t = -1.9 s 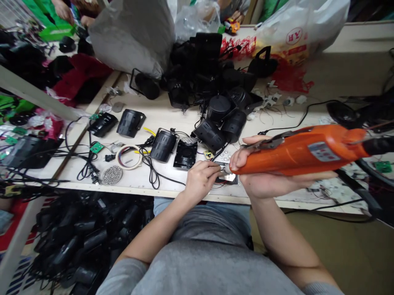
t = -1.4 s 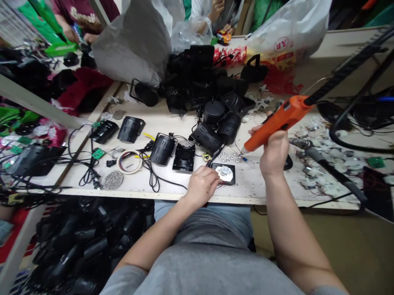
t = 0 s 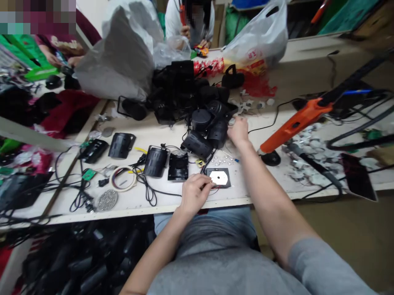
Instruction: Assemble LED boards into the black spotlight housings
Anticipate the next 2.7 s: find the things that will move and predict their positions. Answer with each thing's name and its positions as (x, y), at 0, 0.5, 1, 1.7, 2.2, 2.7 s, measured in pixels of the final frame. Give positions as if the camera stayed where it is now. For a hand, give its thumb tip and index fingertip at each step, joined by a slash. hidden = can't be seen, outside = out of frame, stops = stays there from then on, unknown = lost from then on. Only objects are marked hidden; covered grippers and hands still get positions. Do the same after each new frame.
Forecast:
left hand: (213, 180)/(213, 184) (194, 183)/(192, 185) (178, 181)/(178, 183) (205, 176)/(203, 177) (211, 170)/(210, 172) (215, 189)/(216, 188)
right hand: (225, 117)/(230, 111) (205, 190)/(199, 191) (188, 200)/(184, 191) (216, 183)/(213, 181) (223, 174)/(223, 168) (222, 179)/(215, 180)

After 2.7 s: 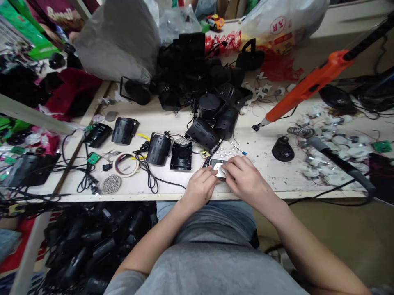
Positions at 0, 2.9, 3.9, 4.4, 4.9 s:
orange electric screwdriver: (305, 88) hidden (279, 128) (268, 129) (254, 131)
left hand: (219, 181)/(220, 180) (226, 171)/(223, 177) (226, 171)/(223, 176) (222, 172)/(222, 175) (219, 168)/(219, 164)

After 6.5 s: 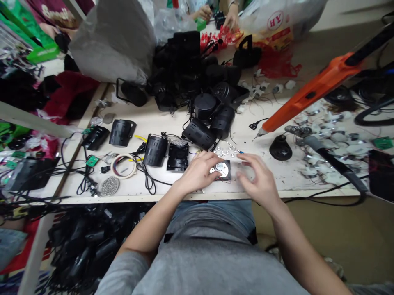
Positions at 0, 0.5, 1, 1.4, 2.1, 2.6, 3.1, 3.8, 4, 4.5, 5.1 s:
orange electric screwdriver: (308, 94) (308, 94) (308, 94) (308, 94) (308, 94) (308, 94) (308, 94) (308, 94) (308, 94) (306, 121) (303, 166)
round white LED board: (221, 170) (220, 170) (221, 172) (197, 162) (198, 164) (213, 164) (215, 173) (217, 171) stops
black round perforated disc: hidden hidden hidden hidden hidden hidden hidden hidden hidden (178, 151) (179, 159)
left hand: (220, 172)/(224, 161) (220, 171)/(223, 163) (224, 173)/(225, 166) (195, 161)/(197, 152) (197, 165)/(199, 156) (207, 171)/(206, 157) (145, 167)/(145, 163) (177, 160)/(177, 160) (177, 157)/(177, 159) (179, 153)/(177, 152) (176, 156)/(177, 157)
right hand: (240, 168)/(239, 152) (223, 178)/(223, 154) (222, 178)/(219, 155) (224, 178)/(219, 158) (223, 178)/(218, 160) (212, 169)/(210, 150) (219, 178)/(212, 166) (240, 178)/(238, 164) (252, 170)/(253, 158) unknown

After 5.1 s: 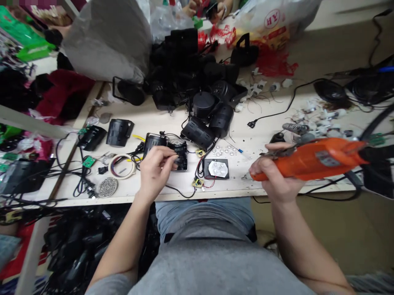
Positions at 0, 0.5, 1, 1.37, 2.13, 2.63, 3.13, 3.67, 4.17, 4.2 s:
orange electric screwdriver: (308, 161) (330, 177) (315, 196) hidden hidden hidden (300, 157) (322, 142) (328, 164) (327, 164)
black round perforated disc: (179, 158) (201, 166) (208, 172) (208, 176) (210, 178) (208, 176) (210, 170) (218, 167) stops
left hand: (177, 155)/(177, 156) (200, 168)/(197, 168) (208, 187)/(216, 180) (211, 189)/(214, 183) (211, 190)/(214, 184) (214, 189)/(212, 181) (206, 173)/(203, 167) (218, 169)/(206, 156) (217, 171)/(208, 159) (217, 171)/(208, 160)
right hand: (261, 157)/(269, 147) (267, 165)/(276, 158) (313, 188)/(314, 166) (299, 198)/(303, 175) (294, 208)/(294, 178) (288, 208)/(291, 178) (369, 198)/(282, 131) outside/(291, 129) outside/(303, 131) outside/(312, 132)

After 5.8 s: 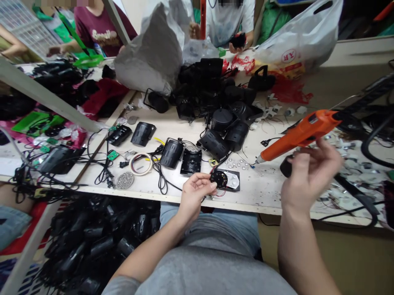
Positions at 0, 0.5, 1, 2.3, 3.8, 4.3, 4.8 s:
orange electric screwdriver: (297, 136) (305, 114) stops
black round perforated disc: (219, 179) (226, 185) (226, 187) (232, 193) (228, 221) (231, 223) (231, 223)
left hand: (218, 183)/(210, 178) (226, 190)/(215, 182) (226, 190)/(216, 182) (233, 196)/(222, 185) (231, 226)/(222, 217) (227, 229)/(226, 219) (227, 229)/(226, 218)
right hand: (296, 158)/(309, 149) (222, 183)/(226, 171) (223, 181)/(226, 167) (233, 179)/(231, 172) (243, 244)/(239, 239) (234, 228)/(231, 221) (237, 231)/(230, 224)

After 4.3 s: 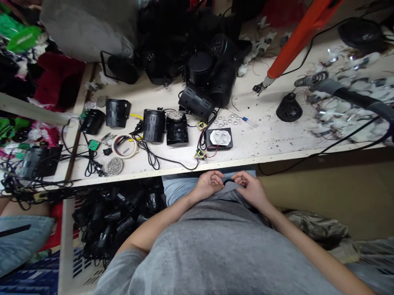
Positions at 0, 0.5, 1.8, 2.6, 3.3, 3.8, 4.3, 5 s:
orange electric screwdriver: (299, 39) (299, 39) (299, 39) (315, 46) (335, 78) (326, 102) (320, 99) (312, 95)
black round perforated disc: (229, 181) (229, 181) (201, 142) (203, 137) (217, 135) (219, 135) stops
left hand: (225, 187)/(223, 178) (226, 186)/(224, 178) (201, 144)/(190, 143) (203, 137)/(194, 138) (218, 135)/(207, 133) (221, 136)/(209, 133) stops
right hand: (233, 184)/(230, 179) (236, 186)/(229, 182) (235, 187)/(238, 187) (270, 50)/(315, 24) unknown

